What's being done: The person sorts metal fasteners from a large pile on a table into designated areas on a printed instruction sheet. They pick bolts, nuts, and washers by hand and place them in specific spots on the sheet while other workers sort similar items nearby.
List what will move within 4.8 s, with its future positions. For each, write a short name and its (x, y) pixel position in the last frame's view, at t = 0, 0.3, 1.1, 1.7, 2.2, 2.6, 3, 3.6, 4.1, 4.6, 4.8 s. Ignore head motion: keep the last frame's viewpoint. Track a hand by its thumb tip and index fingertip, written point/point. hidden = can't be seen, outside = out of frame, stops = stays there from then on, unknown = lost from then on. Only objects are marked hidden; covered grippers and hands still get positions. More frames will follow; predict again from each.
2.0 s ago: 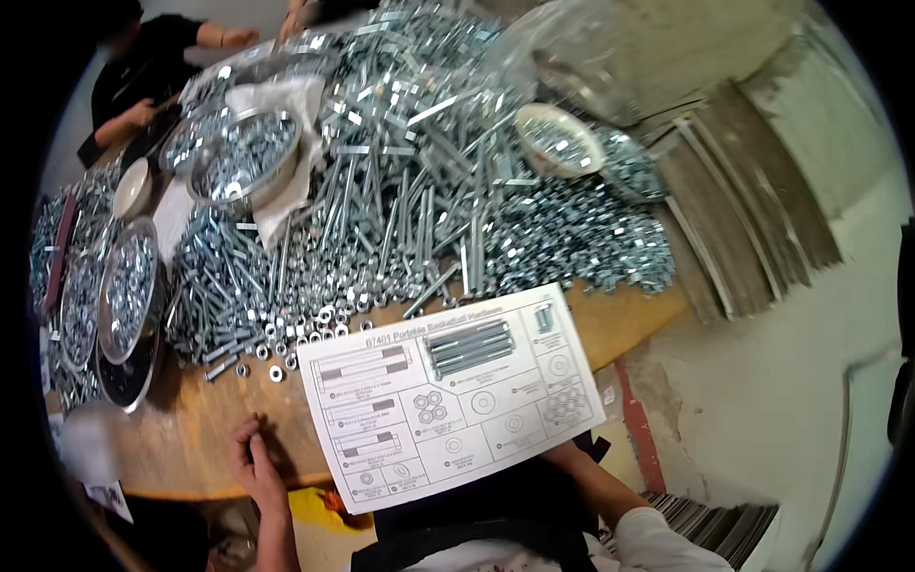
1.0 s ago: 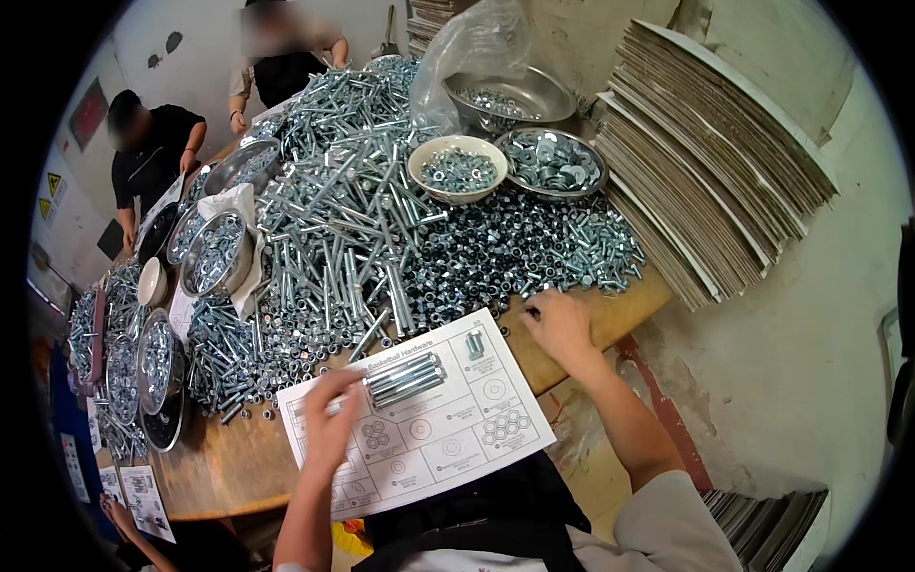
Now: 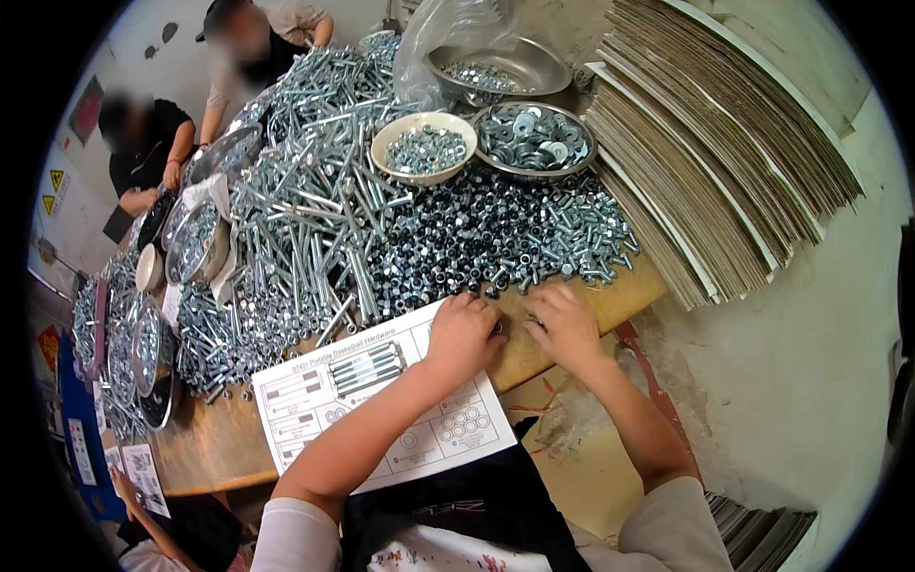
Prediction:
pair of dark lock nuts: (496, 327) (496, 327) (497, 327) (458, 424) (449, 432) stops
pair of dark lock nuts: (538, 323) (540, 311) (529, 325) (477, 420) stops
pair of dark lock nuts: hidden hidden hidden hidden hidden hidden (442, 327) (447, 410) (452, 422) stops
pair of dark lock nuts: hidden hidden hidden hidden hidden (495, 294) (519, 309) (471, 397) (468, 417) stops
left hand: (499, 339)/(493, 323) (502, 313)/(493, 295) (490, 335)/(487, 321) (453, 436)/(452, 418) (453, 329)/(452, 313) (465, 309)/(463, 303) (444, 337)/(436, 331) (452, 423)/(448, 403) (460, 443)/(455, 401) (450, 444)/(439, 400) (436, 428)/(430, 393)
right hand: (529, 323)/(530, 306) (538, 321)/(540, 301) (531, 330)/(530, 318) (484, 427)/(477, 412) (481, 295)/(475, 283) (508, 305)/(506, 295) (519, 311)/(520, 302) (474, 403)/(471, 392) (481, 434)/(467, 409) (496, 340)/(492, 307) (573, 148)/(576, 142)

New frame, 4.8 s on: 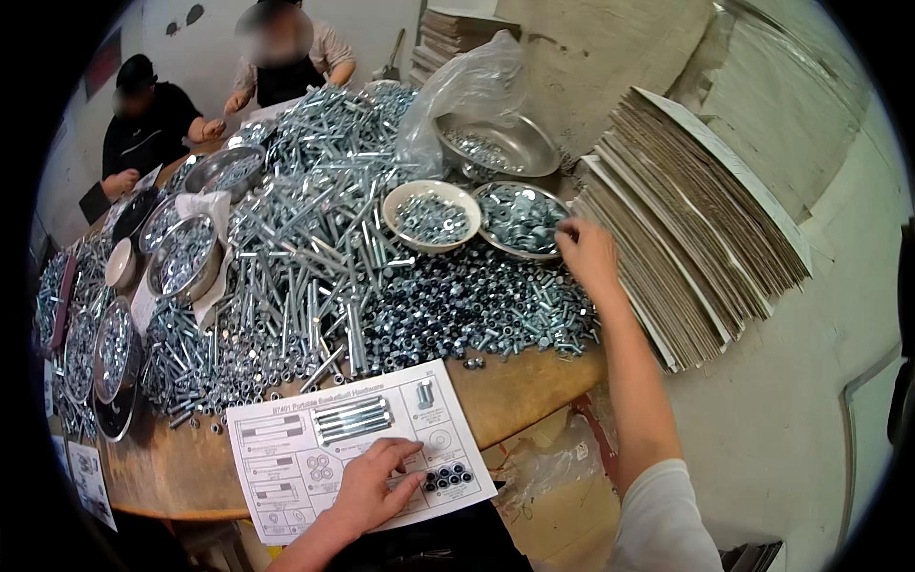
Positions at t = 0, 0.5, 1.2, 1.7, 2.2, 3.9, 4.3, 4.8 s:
large flat washer: hidden (542, 252) (438, 440) stops
stack of silver washers: hidden hidden hidden hidden hidden (405, 532) (440, 542) (423, 529)
left hand: (423, 479)/(418, 447) (318, 477)/(317, 460) (292, 475)/(292, 467) (234, 380)/(236, 373) (201, 269)/(197, 263) (396, 499)/(435, 508) (437, 510)/(473, 518) (417, 501)/(453, 496)
right hand: (559, 235)/(561, 229) (552, 248)/(555, 243) (448, 437)/(448, 432) (323, 316)/(324, 314) (310, 380)/(308, 374) (418, 544)/(399, 512) (448, 554)/(439, 524) (435, 537)/(426, 511)

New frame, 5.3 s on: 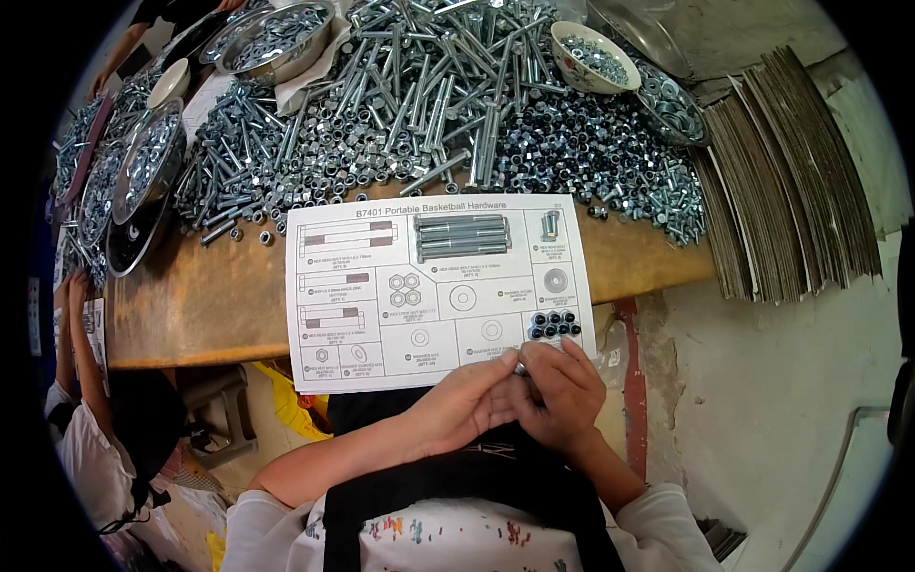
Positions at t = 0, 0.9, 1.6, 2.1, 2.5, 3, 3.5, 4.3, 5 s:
stack of silver washers: (519, 366) (518, 385) (497, 335) stops
pair of silver hex nuts: hidden hidden hidden hidden (233, 236) (283, 252) (346, 271) (395, 301) (399, 301)
silver hex nut: hidden hidden hidden hidden (281, 219) (329, 196) (415, 284) stops
left hand: (506, 353)/(537, 365) (501, 373)/(525, 388) (486, 371)/(517, 389) (264, 19)/(271, 28) (242, 238)/(232, 224) (276, 235)/(271, 236) (343, 285)/(339, 264) (397, 323)/(386, 286) (401, 323)/(404, 257)
right hand: (518, 375)/(524, 344) (521, 396)/(519, 336) (502, 344)/(491, 317) (422, 199)/(419, 189) (289, 223)/(297, 217) (333, 190)/(329, 189) (426, 285)/(418, 275) (365, 199)/(383, 185) (421, 312)/(421, 278)

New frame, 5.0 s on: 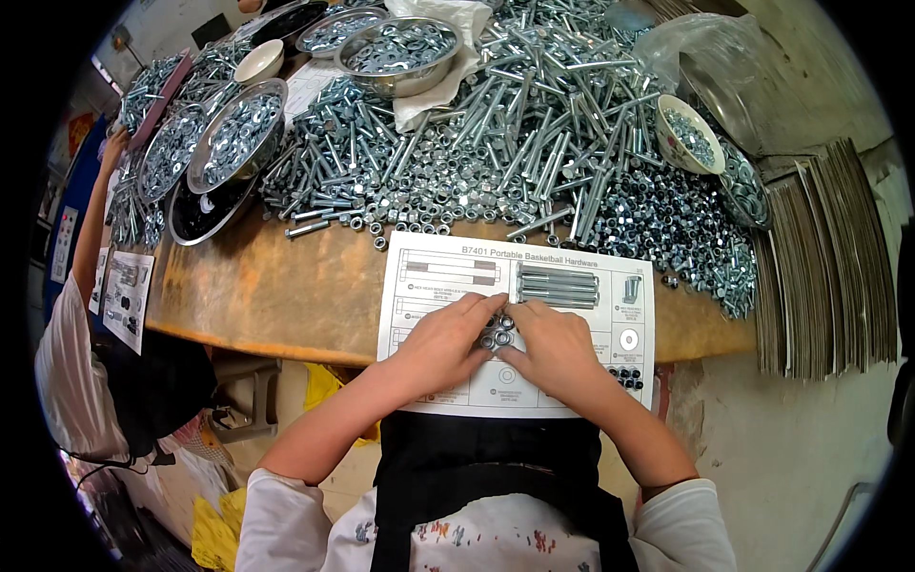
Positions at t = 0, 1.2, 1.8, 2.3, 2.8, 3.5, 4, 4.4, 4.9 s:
medium silver bolt: hidden (314, 241) (424, 289) (437, 340) stops
medium silver bolt: hidden (314, 219) (433, 321) (440, 348) (438, 347) stops
left hand: (486, 356)/(502, 296) (305, 253)/(299, 249) (396, 299)/(397, 290) (414, 356)/(417, 336) (417, 356)/(417, 338) (410, 340)/(406, 318) (365, 358)/(368, 350) (387, 373)/(384, 361) (393, 374)/(385, 370)
right hand: (507, 349)/(511, 318) (340, 218)/(339, 215) (435, 327)/(440, 321) (466, 365)/(475, 353) (460, 358)/(462, 342) (690, 136)/(693, 127) (688, 130)/(691, 125) (690, 128)/(692, 124) (504, 310)/(489, 298)

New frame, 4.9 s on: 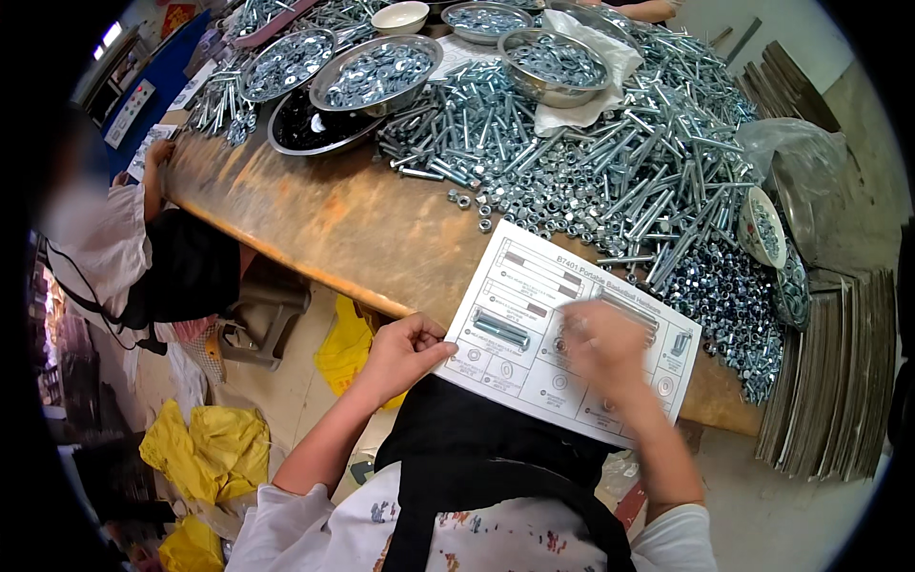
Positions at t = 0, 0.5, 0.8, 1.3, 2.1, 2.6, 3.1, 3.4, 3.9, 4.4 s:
printed hardware instruction sheet: (569, 337) (569, 337) (569, 337) (570, 346) (518, 342) (408, 306) (326, 255) (282, 247) (255, 154) (255, 154)
left hand: (450, 348)/(441, 342) (450, 351)/(441, 345) (442, 364)/(437, 348) (443, 369)/(441, 348) (372, 344)/(377, 327) (288, 308)/(286, 286) (287, 298)/(307, 311) (253, 287)/(272, 287) (536, 300)/(525, 309) (627, 257)/(622, 248)
right hand: (582, 321)/(576, 307) (480, 368)/(484, 348) (601, 336)/(605, 324) (696, 333)/(699, 327) (662, 328)/(658, 322) (568, 284)/(564, 277) (444, 243)/(440, 231) (447, 243)/(444, 222) (655, 264)/(665, 272) (663, 302)/(673, 306)

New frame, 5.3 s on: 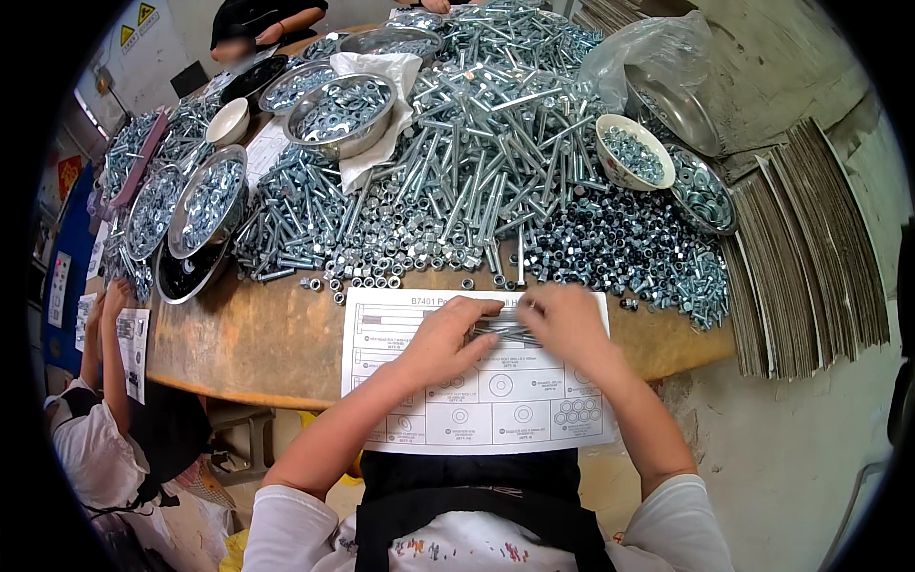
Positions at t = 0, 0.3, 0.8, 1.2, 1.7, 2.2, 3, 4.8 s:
long silver bolt: (520, 255) (522, 248) (504, 337) (496, 346) (507, 346) (513, 346) (505, 344) hidden
long silver bolt: hidden hidden hidden hidden (547, 269) (513, 317) (509, 315) hidden
left hand: (490, 330)/(497, 304) (485, 322)/(496, 299) (460, 311)/(470, 299) (467, 326)/(471, 310) (487, 356)/(479, 312) (493, 357)/(486, 315) (495, 354)/(487, 309) (561, 345)/(559, 328)
right hand: (520, 308)/(532, 304) (514, 268)/(532, 272) (535, 351)/(541, 343) (505, 303)/(501, 290) (541, 273)/(541, 259) (557, 360)/(576, 317) (542, 351)/(558, 290) (604, 358)/(603, 340)

